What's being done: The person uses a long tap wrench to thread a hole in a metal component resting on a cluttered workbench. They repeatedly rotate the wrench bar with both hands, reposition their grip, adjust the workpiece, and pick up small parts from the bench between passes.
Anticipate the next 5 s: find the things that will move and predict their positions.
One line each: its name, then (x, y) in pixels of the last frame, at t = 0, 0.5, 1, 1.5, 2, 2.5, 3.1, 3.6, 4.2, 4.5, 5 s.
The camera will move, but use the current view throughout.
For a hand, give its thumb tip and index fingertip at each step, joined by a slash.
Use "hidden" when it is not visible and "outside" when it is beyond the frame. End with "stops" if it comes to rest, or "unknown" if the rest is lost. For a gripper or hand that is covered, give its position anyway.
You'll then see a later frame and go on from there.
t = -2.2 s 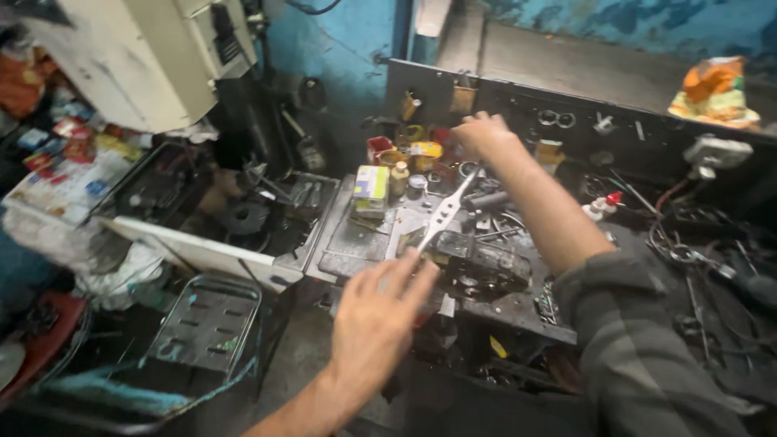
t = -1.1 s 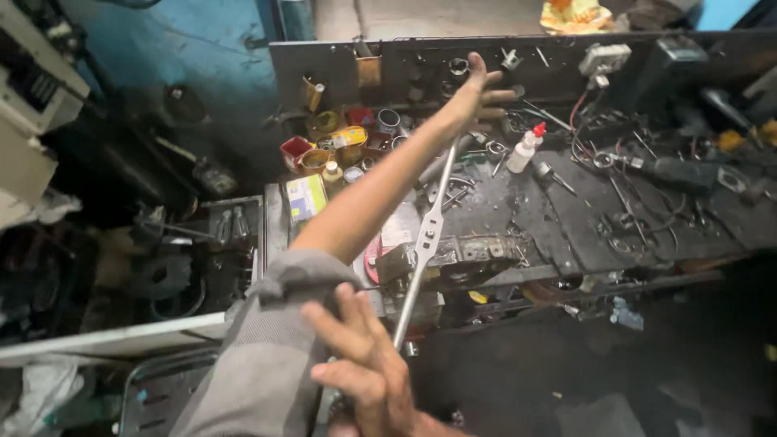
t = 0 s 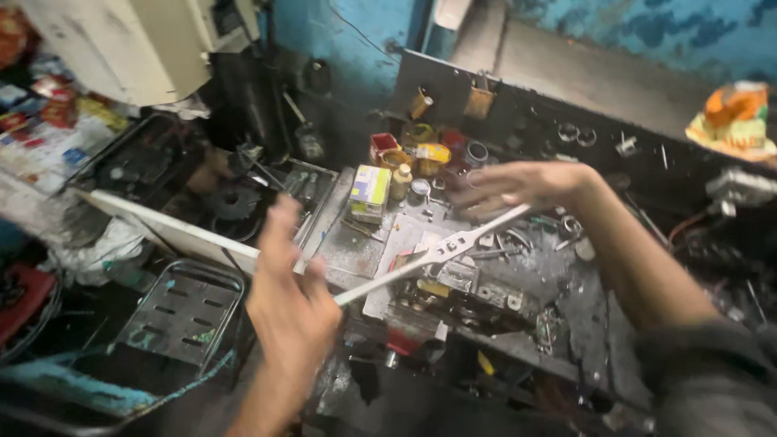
long silver tap wrench: (450, 246) (471, 261) (454, 250) (442, 259) (456, 257) (462, 253) (446, 275) (467, 264) (448, 249) (444, 260) (457, 269)
left hand: (307, 257)/(283, 214) (604, 137)/(609, 142) (423, 434)/(429, 402) (363, 303)/(358, 267) (557, 79)/(566, 111) outside/(394, 422) (342, 323)/(353, 301) (597, 137)/(605, 172) (427, 409)/(409, 394) (398, 324)/(391, 301) (458, 84)/(490, 93)
right hand: (510, 202)/(467, 184) (320, 382)/(318, 368) (524, 167)/(520, 153) (469, 197)/(430, 169) (394, 379)/(381, 403) (583, 153)/(594, 155) (488, 192)/(457, 167) (342, 410)/(353, 407) (508, 137)/(498, 126) (459, 219)/(429, 207) outside/(554, 436)

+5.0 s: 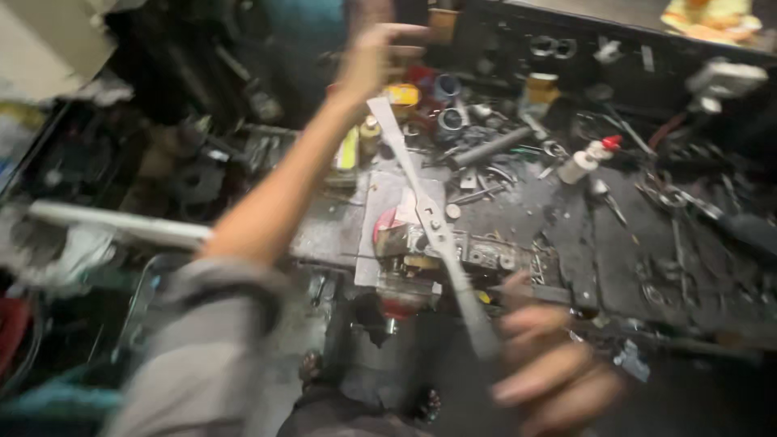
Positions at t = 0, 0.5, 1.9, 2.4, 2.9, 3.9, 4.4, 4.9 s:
long silver tap wrench: (435, 229) (438, 221) (440, 213) (436, 220) (445, 221) (435, 221) (444, 218) (437, 216)
left hand: (404, 3)/(445, 10) (391, 390)/(449, 360) (439, 301)/(466, 313) (391, 291)/(357, 261) (528, 44)/(504, 45) (366, 293)/(339, 276) (546, 44)/(542, 21) (426, 412)/(418, 388)
right hand: (549, 409)/(552, 401) (571, 192)/(583, 197) (594, 207)/(629, 198) (464, 154)/(417, 124) (439, 350)/(463, 330) (448, 135)/(407, 101) (370, 402)/(351, 377) (529, 96)/(545, 85)

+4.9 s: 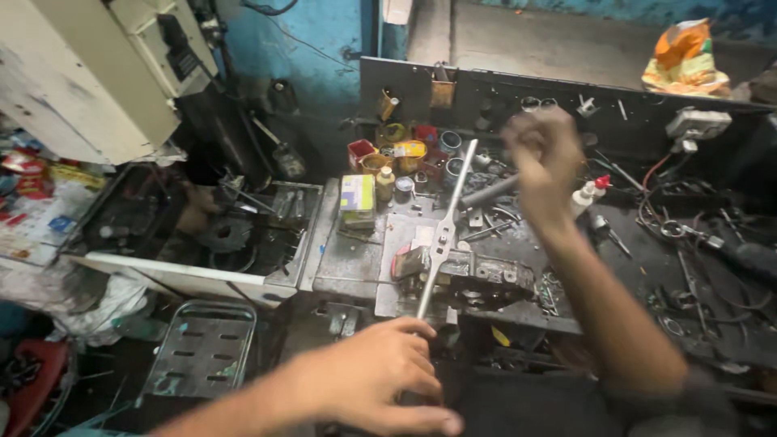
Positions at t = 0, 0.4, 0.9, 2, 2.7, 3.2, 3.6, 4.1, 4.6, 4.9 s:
left hand: (442, 423)/(434, 403) (402, 310)/(396, 281) (385, 107)/(394, 99) (397, 325)/(379, 295) (485, 88)/(504, 99) (463, 426)/(433, 401) (400, 321)/(400, 277) (422, 73)/(445, 78) (440, 371)/(446, 369) (444, 359)/(444, 317)
right hand: (515, 146)/(527, 137) (449, 203)/(405, 175) (527, 312)/(518, 296) (438, 178)/(399, 159) (417, 346)/(421, 349) (525, 167)/(534, 158) (439, 179)/(411, 166) (467, 390)/(472, 393) (535, 228)/(552, 226) (467, 127)/(464, 107)

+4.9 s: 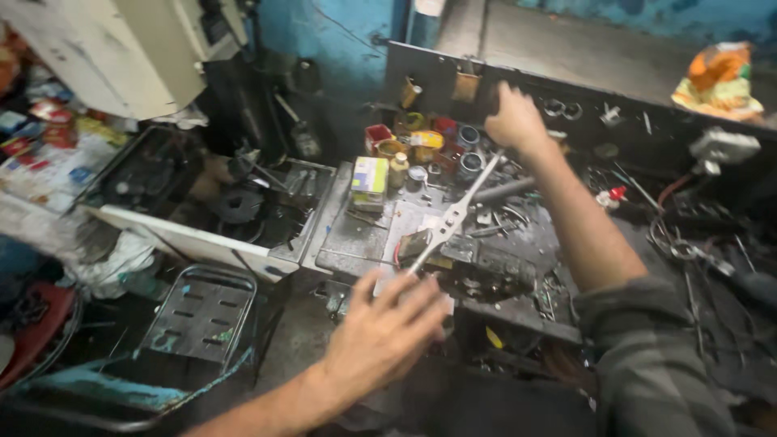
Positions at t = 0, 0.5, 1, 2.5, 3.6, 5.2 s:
long silver tap wrench: (449, 222) (449, 230) (458, 227) hidden (465, 233) (457, 215)
left hand: (436, 341)/(441, 300) (356, 166)/(355, 157) (584, 157)/(577, 153) (526, 391)/(525, 373) (365, 230)/(361, 233) (370, 237)/(349, 247)
right hand: (488, 121)/(487, 101) (538, 200)/(541, 181) (368, 353)/(356, 339) (340, 156)/(352, 158) (390, 145)/(381, 132) (398, 396)/(410, 370)

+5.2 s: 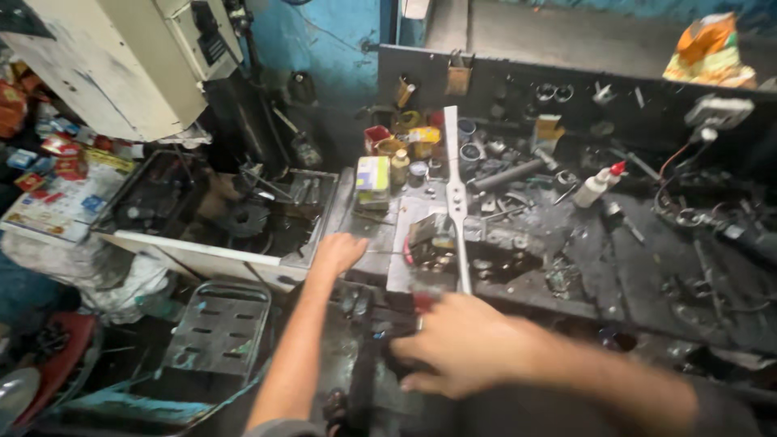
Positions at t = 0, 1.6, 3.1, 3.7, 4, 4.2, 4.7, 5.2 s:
long silver tap wrench: (456, 199) (461, 211) (493, 192) (477, 202) (471, 194) (467, 197) (475, 193) (468, 199)
left hand: (375, 234)/(355, 246) (373, 239)/(355, 252) (380, 226)/(370, 237) (377, 238)/(366, 247) (372, 231)/(364, 244) (371, 229)/(362, 238) (380, 233)/(367, 242) (378, 231)/(369, 239)
right hand: (416, 380)/(426, 354) (627, 170)/(610, 185) (283, 231)/(301, 223) (603, 134)/(587, 159) (322, 172)/(330, 169) (319, 355)/(338, 334) (493, 150)/(501, 184) (615, 310)/(571, 282)

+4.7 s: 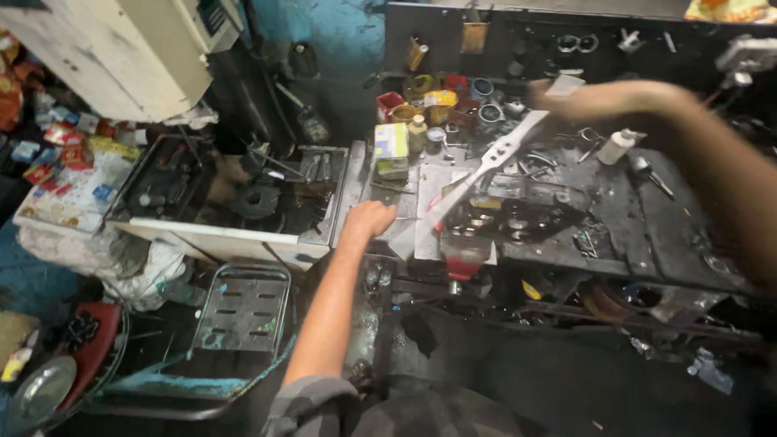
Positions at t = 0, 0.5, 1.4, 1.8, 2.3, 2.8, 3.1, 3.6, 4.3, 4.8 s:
long silver tap wrench: (500, 151) (497, 155) (439, 153) (427, 158) (412, 189) (371, 358) (362, 375) (382, 388) outside hidden
small steel threading tap: hidden hidden hidden hidden hidden (372, 359) (351, 389) (276, 392) (465, 359) (544, 228)
left hand: (400, 200)/(386, 212) (398, 199)/(388, 209) (444, 173)/(449, 162) (440, 176)/(447, 171) (435, 201)/(438, 200) (378, 360)/(381, 343) (353, 391)/(349, 386) (288, 389)/(278, 385) (471, 352)/(459, 348) (545, 292)/(535, 276)
right hand: (521, 101)/(527, 140) (662, 257)/(609, 234) (575, 356)/(567, 353) (558, 374)/(549, 371) (524, 374)/(517, 372) (471, 373)/(452, 374) (398, 406)/(387, 395) (415, 398)/(403, 383) outside outside

